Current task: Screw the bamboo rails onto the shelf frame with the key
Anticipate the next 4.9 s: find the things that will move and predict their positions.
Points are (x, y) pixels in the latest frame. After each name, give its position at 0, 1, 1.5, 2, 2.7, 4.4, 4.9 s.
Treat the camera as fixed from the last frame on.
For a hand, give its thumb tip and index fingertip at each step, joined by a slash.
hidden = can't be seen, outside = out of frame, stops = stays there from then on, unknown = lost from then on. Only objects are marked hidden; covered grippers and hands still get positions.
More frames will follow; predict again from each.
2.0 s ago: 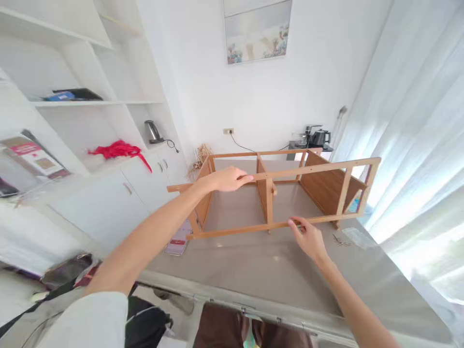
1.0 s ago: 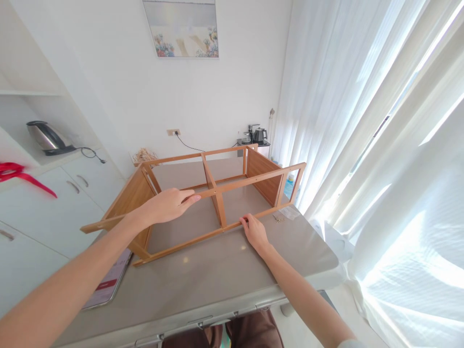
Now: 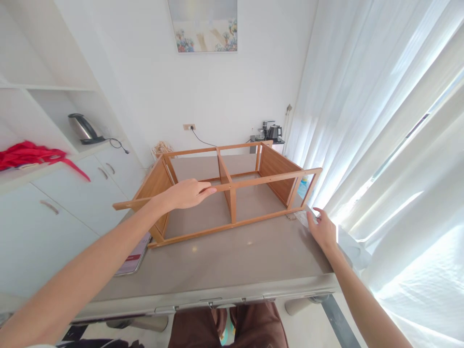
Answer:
left hand: (213, 190)/(199, 199) (230, 192)/(234, 179) (231, 186)/(234, 178) (230, 187)/(233, 180) (224, 187)/(229, 180) unknown
right hand: (307, 213)/(312, 209) (301, 196)/(306, 196) (292, 209)/(291, 212) (287, 213)/(286, 215) (238, 184)/(240, 188) unknown

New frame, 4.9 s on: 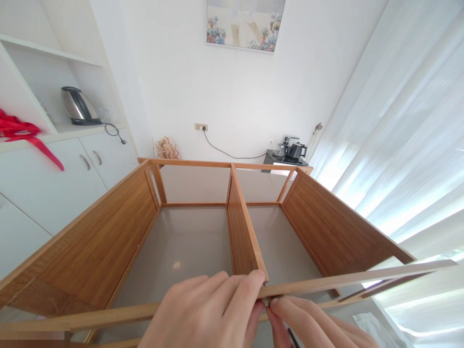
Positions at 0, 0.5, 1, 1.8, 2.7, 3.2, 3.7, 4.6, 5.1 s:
metal hex key: hidden (298, 332) (288, 326) (301, 331) (298, 333) (296, 334) (295, 331) (292, 326) (295, 326)
small metal screw: hidden (269, 296) (270, 296) (271, 296) (270, 303) (270, 307) (267, 304) (266, 301) (269, 297)
left hand: (243, 293)/(261, 276) (254, 293)/(265, 280) (250, 298)/(268, 296) (255, 302)/(263, 304) (265, 317)/(266, 312) (264, 311)/(265, 312) (264, 309)/(265, 301) (258, 303)/(267, 291) (258, 303)/(270, 292)

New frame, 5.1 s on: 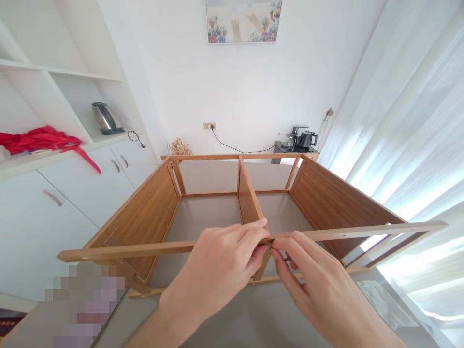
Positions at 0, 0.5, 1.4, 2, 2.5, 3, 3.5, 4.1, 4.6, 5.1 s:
metal hex key: (287, 259) (290, 258) (290, 260) (287, 265) (274, 255) (270, 254) (267, 261) (260, 264) (265, 258) (272, 251)
left hand: (260, 245)/(269, 239) (259, 246)/(270, 242) (253, 247)/(267, 249) (255, 245)/(266, 247) (256, 244)/(265, 240) (257, 244)/(265, 243) (248, 244)/(268, 229) (247, 244)/(270, 233) (245, 247)/(270, 228) (244, 247)/(270, 230)
right hand: (280, 255)/(276, 262) (280, 257)/(276, 258) (281, 255)/(278, 262) (296, 276)/(282, 269) (290, 268)/(278, 275) (288, 267)/(273, 267) (281, 265)/(266, 266) (282, 266)/(272, 267) (281, 263)/(275, 264) (283, 261)/(280, 256)

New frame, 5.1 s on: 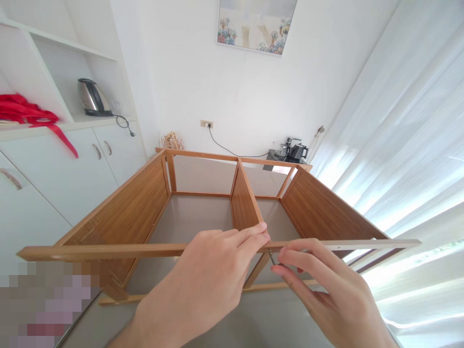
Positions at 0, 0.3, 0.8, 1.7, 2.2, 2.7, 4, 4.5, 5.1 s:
bamboo side rail frame: (267, 246) (268, 245) (262, 250) (270, 256) (274, 255) (270, 249) (265, 243) stops
metal hex key: (273, 260) (274, 264) (250, 269) (291, 264) (273, 266) (267, 277) (262, 271) (269, 254) (258, 276)
left hand: (244, 254)/(272, 237) (243, 253)/(270, 237) (259, 257)/(272, 247) (264, 265)/(270, 246) (275, 262)/(266, 241) (294, 262)/(264, 232) (286, 240)/(259, 223) (291, 242)/(260, 221) (293, 242)/(261, 220)
right hand: (284, 271)/(281, 266) (286, 273)/(281, 265) (268, 270)/(267, 261) (294, 287)/(300, 249) (280, 273)/(275, 274) (277, 271)/(271, 281) (279, 263)/(298, 250) (273, 262)/(267, 269) (263, 268)/(266, 263)

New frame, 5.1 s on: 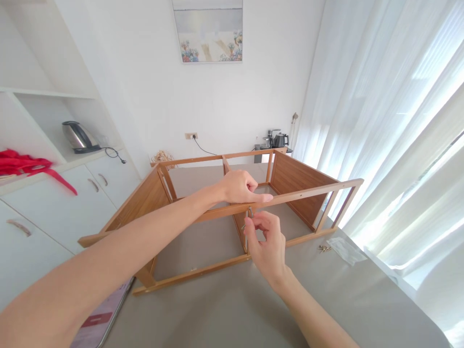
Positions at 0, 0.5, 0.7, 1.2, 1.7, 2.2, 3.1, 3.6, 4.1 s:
metal hex key: (247, 228) (240, 221) (239, 212) (250, 225) (249, 218) (257, 197) (240, 221) (244, 203) (254, 197)
left hand: (267, 199)/(241, 190) (266, 200)/(242, 191) (264, 200)/(242, 191) (266, 201)/(242, 191) (269, 201)/(242, 191) (264, 201)/(243, 192) (270, 201)/(243, 190) (262, 200)/(243, 192) (251, 199)/(242, 191)
right hand: (249, 222)/(251, 219) (245, 226)/(248, 218) (246, 218)/(250, 221) (259, 216)/(263, 211) (249, 222)/(247, 222) (255, 208)/(254, 205) (245, 221)/(244, 221) (249, 208)/(253, 202) (259, 203)/(253, 196)

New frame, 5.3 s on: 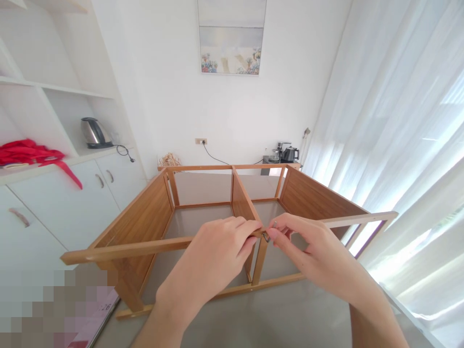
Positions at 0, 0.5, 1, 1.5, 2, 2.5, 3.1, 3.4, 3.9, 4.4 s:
right hand: (272, 233)/(272, 243) (274, 236)/(275, 243) (272, 240)/(271, 248) (272, 246)/(265, 251) (274, 240)/(270, 240) (273, 235)/(276, 242) (275, 231)/(276, 231) (278, 234)/(276, 237) (278, 240)/(273, 237) (279, 241)/(275, 240)

